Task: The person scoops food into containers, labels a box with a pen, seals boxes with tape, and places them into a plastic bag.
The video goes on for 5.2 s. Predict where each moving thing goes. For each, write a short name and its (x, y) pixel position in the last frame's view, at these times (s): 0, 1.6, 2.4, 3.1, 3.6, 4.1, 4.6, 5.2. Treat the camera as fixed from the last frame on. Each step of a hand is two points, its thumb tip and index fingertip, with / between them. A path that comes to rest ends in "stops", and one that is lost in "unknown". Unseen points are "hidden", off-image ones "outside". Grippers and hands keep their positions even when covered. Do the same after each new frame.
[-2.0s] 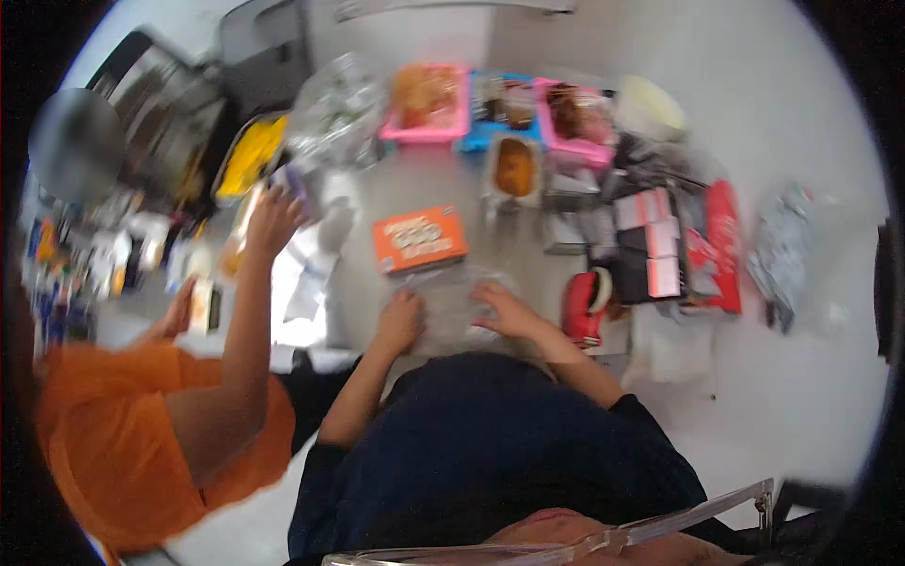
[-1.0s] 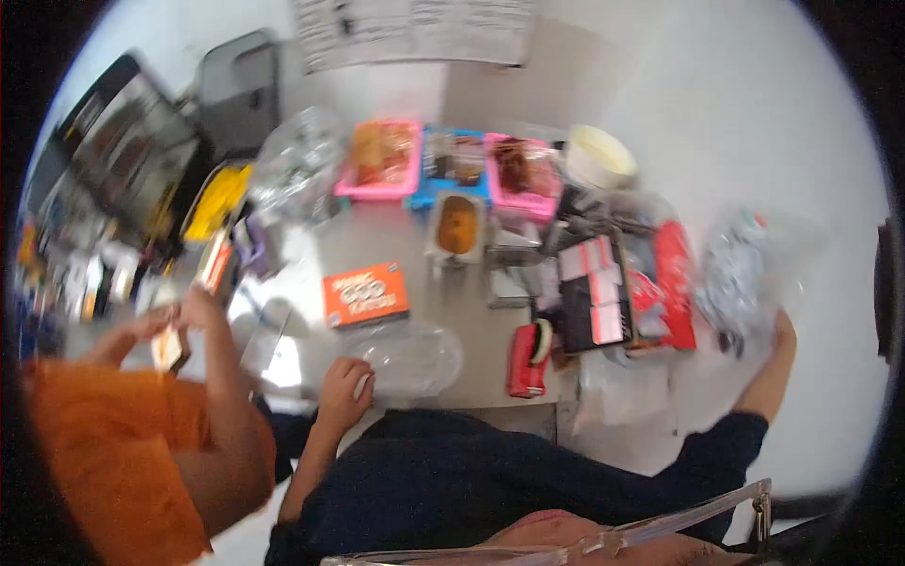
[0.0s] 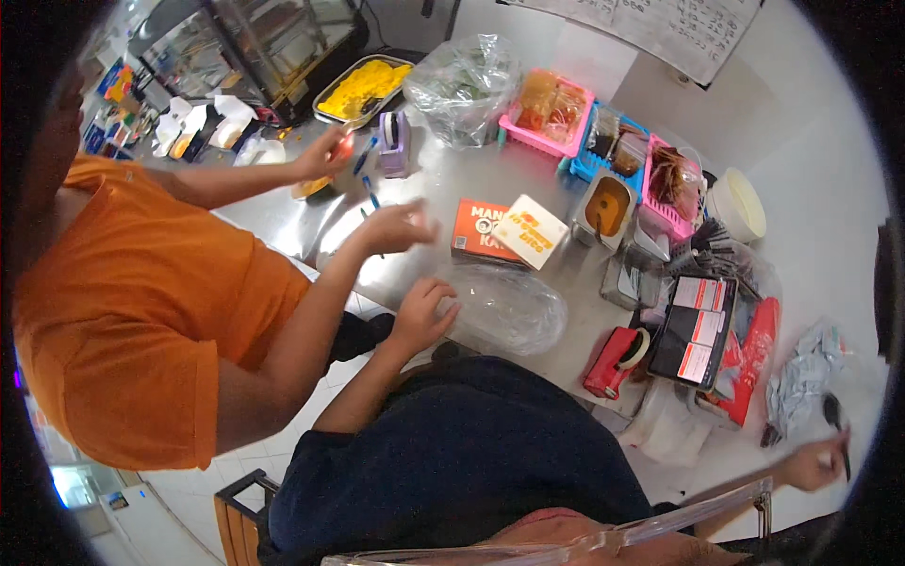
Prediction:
clear plastic bag: (506, 307) (506, 307) (512, 326) (516, 314) (511, 327) stops
small cream box with yellow lettering: (530, 231) (510, 280) (467, 303) stops
small cream box with yellow lettering: (347, 142) (347, 142) (347, 142) (347, 142) (347, 142) (347, 142) (482, 210) (528, 312)
black plastic spoon: (837, 429) (647, 387) (564, 331) (489, 283) (489, 283) (489, 283) (489, 283) hidden
left hand: (454, 308)/(450, 296) (512, 287)/(488, 249) (465, 307)/(439, 284) (456, 293)/(438, 284) (404, 280)/(400, 275) (425, 311)/(421, 300) (450, 248)/(431, 218) (447, 295)/(436, 289)
right hand: (839, 434)/(841, 443) (597, 370)/(597, 367) (497, 279)/(493, 272) (541, 325)/(554, 307) (502, 279)/(504, 266) (481, 234)/(503, 230) (485, 250)/(491, 193) (526, 345)/(533, 302)

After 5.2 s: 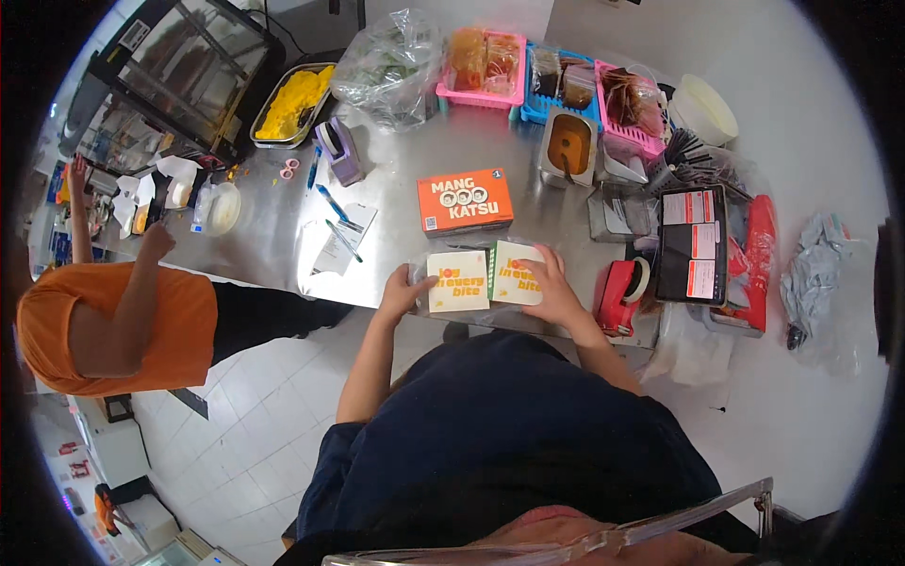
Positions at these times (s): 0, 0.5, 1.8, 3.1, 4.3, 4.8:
orange Mang Katsu box: (464, 201) (464, 201) (464, 201) (468, 198) (497, 282) (499, 280)
clear plastic bag: (488, 313) (483, 313) (473, 313) (473, 313) (521, 254) (543, 258)
white paper receipt: (344, 238) (344, 238) (349, 229) (459, 202) (494, 290) (503, 286)
left hand: (435, 279)/(423, 276) (438, 314)/(416, 274) (347, 252)/(335, 239) (432, 210)/(414, 203) (493, 322)/(516, 263) (495, 319)/(516, 259)
right hand: (527, 306)/(522, 262) (520, 309)/(535, 262) (342, 159)/(351, 160) (512, 203)/(526, 186) (542, 248)/(539, 244) (557, 290)/(553, 289)

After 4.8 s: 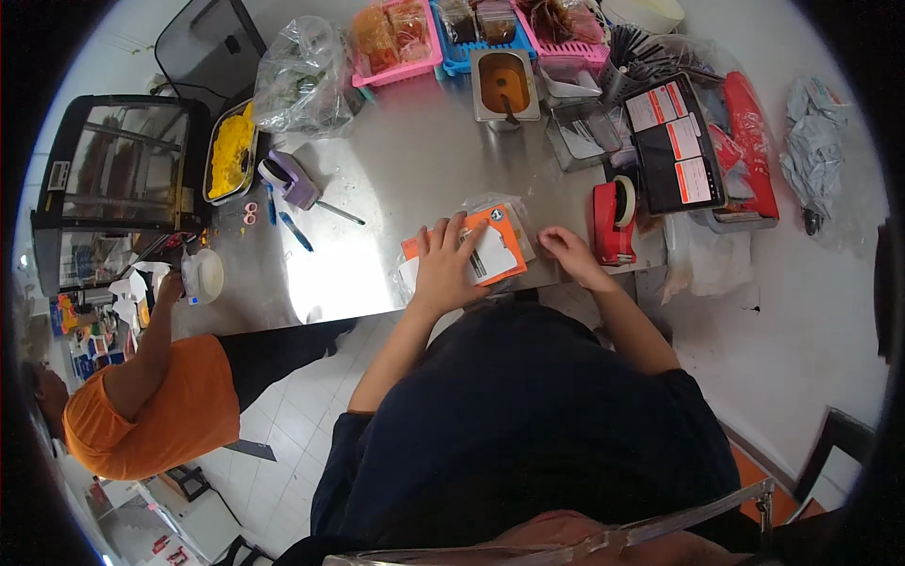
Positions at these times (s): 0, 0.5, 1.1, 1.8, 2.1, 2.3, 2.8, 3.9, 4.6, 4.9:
orange Mang Katsu box: (474, 250) (471, 253) (476, 254) (474, 247) (477, 247) (477, 247) (464, 254) (466, 232) stops
clear plastic bag: (498, 212) (498, 212) (487, 215) (434, 222) (444, 219) (418, 234) (445, 261) (468, 237) (467, 267) (484, 266)
white paper receipt: (474, 259) (471, 261) (475, 266) (474, 257) (453, 276) (453, 275) (456, 266) (464, 237) stops
left hand: (486, 288)/(483, 223) (480, 289)/(481, 226) (487, 295)/(488, 230) (469, 283)/(448, 241) (413, 277)/(416, 286) (382, 282)/(391, 290) (378, 270)/(357, 242) (309, 206)/(297, 168) (375, 303)/(353, 245) (395, 286)/(365, 220)
right hand: (544, 235)/(540, 235) (555, 221)/(540, 224) (518, 221)/(519, 221) (493, 237)/(494, 232) (468, 290)/(455, 258) (462, 290)/(455, 257) (513, 257)/(496, 233) (643, 304)/(635, 299) (487, 260)/(499, 225) (471, 226)/(464, 211)

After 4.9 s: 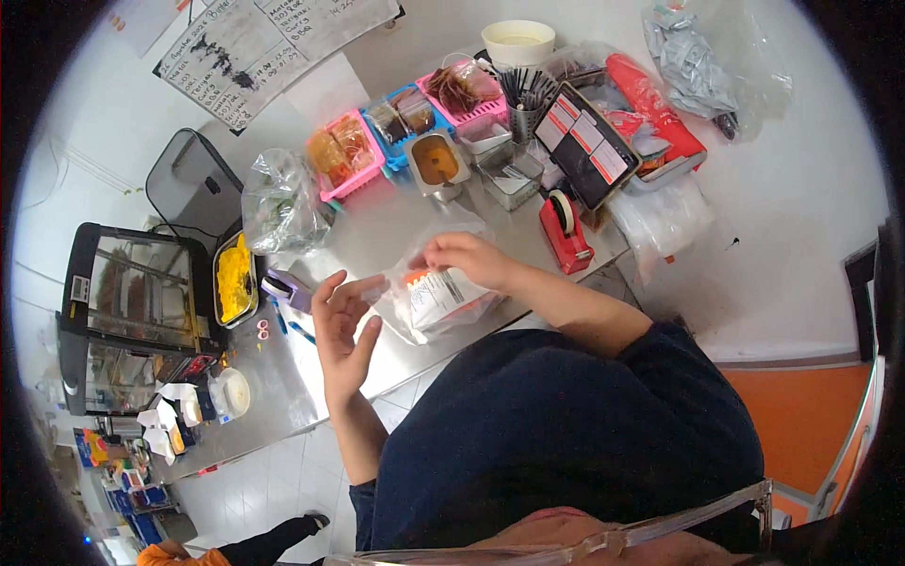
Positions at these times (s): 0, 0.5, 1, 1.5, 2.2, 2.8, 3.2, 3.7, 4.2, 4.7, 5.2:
orange Mang Katsu box: (441, 294) (441, 294) (441, 294) (441, 294) (465, 273) (443, 288) stops
clear plastic bag: (436, 276) (440, 267) (441, 272) (436, 287) (446, 285) (436, 292) stops
left hand: (379, 316)/(345, 272) (400, 310)/(366, 263) (419, 287)/(359, 246) (446, 275)/(436, 264) (413, 272)/(403, 276) (427, 296)/(428, 288) (431, 300)/(424, 298) stops
right hand: (427, 264)/(423, 260) (458, 214)/(457, 206) (419, 241)/(411, 227) (434, 335)/(420, 319) (505, 266)/(499, 294) (554, 195)/(562, 196) (502, 185)/(503, 183) (485, 190)/(485, 189) (508, 156)/(508, 149) (540, 164)/(545, 156) (546, 154)/(550, 146)

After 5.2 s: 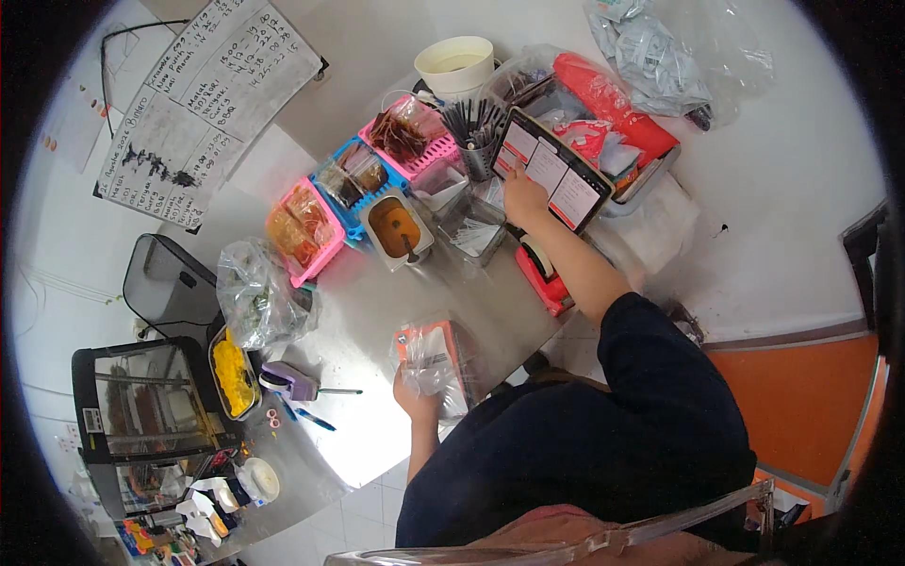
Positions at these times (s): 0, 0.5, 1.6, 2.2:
clear plastic bag: (430, 368) (424, 372) (416, 373) (420, 384)
right hand: (512, 189)/(515, 178) (432, 331)/(429, 329) (435, 367)/(430, 359) (431, 388)/(428, 384)

